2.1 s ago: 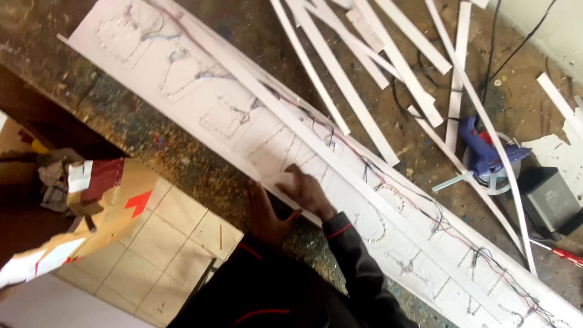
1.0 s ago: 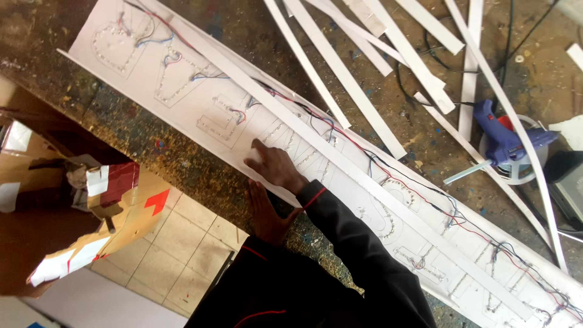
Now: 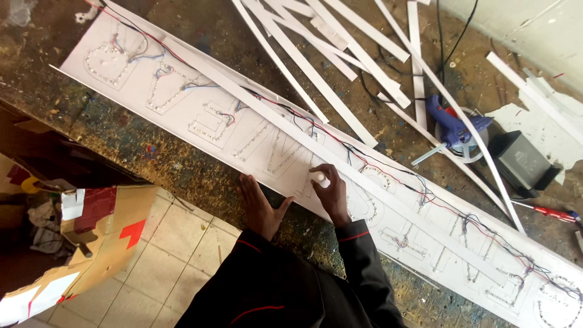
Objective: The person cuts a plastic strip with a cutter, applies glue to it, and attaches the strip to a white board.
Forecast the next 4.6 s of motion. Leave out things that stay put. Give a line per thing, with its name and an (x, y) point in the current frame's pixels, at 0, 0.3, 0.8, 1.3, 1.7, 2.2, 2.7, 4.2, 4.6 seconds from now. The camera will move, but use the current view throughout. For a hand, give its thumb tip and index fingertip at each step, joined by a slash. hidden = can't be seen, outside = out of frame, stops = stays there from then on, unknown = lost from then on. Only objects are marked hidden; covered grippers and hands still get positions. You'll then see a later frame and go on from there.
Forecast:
small white glue bottle: (320, 178) (319, 178) (319, 178) (319, 178) (319, 178) (319, 178) (319, 178) (338, 198) (356, 221)
long white plastic edging strip: (239, 170) (235, 170) (232, 168) (233, 169) (235, 166) (233, 168) (234, 166) (238, 172) (253, 176)
left hand: (294, 199)/(251, 175) (293, 199)/(250, 175) (294, 201)/(253, 176) (306, 205)/(307, 205) (307, 206)/(310, 204) (308, 208)/(308, 203) (309, 207)/(308, 204) (313, 211)/(316, 209) (313, 210)/(319, 207)
right hand: (312, 182)/(316, 169) (327, 208)/(328, 193) (319, 215)/(320, 216) (320, 215)/(321, 215) (320, 214)/(321, 215) (318, 214)/(319, 214) (314, 209)/(317, 213) (327, 199)/(337, 191) (342, 228)/(350, 216)

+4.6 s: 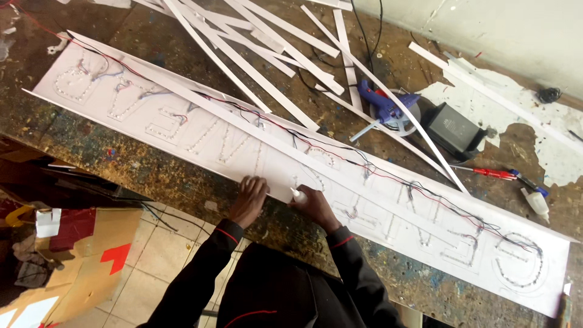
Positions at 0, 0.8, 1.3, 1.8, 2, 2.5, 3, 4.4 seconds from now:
small white glue bottle: (299, 196) (297, 198) hidden hidden hidden hidden hidden (300, 180)
long white plastic edging strip: (200, 166) (224, 178) (219, 174) (222, 172) (225, 168) (220, 167) (213, 165) (213, 175)
left hand: (263, 194)/(267, 190) (286, 202)/(263, 193) (288, 200)/(267, 190) (291, 199)/(269, 191) (290, 200)/(270, 190) stops
right hand: (287, 204)/(295, 194) (291, 206)/(293, 197) (283, 187)/(284, 185) (264, 177)/(272, 173) (284, 182)/(291, 178) (280, 180)/(285, 177) (319, 193)/(327, 195) (319, 218)/(321, 218)

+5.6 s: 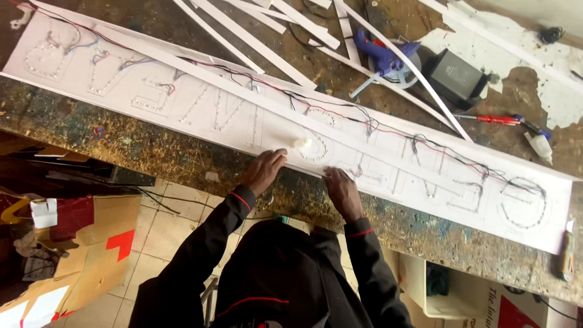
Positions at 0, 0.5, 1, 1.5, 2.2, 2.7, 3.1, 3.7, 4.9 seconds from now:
long white plastic edging strip: (187, 133) (194, 143) stops
left hand: (284, 164)/(284, 162) (284, 171)/(280, 171) (284, 171)/(281, 170) (284, 171)/(281, 171) (284, 170)/(281, 169) (285, 172)/(279, 171) (290, 171)/(285, 171) (295, 172)/(289, 173) (297, 171)/(289, 174)
right hand: (322, 181)/(324, 175) (319, 184)/(321, 183) (320, 184)/(325, 185) (321, 182)/(324, 185) (319, 183)/(324, 185) (320, 182)/(323, 186) (321, 182)/(323, 187) (321, 184)/(324, 187) (304, 177)/(308, 179)

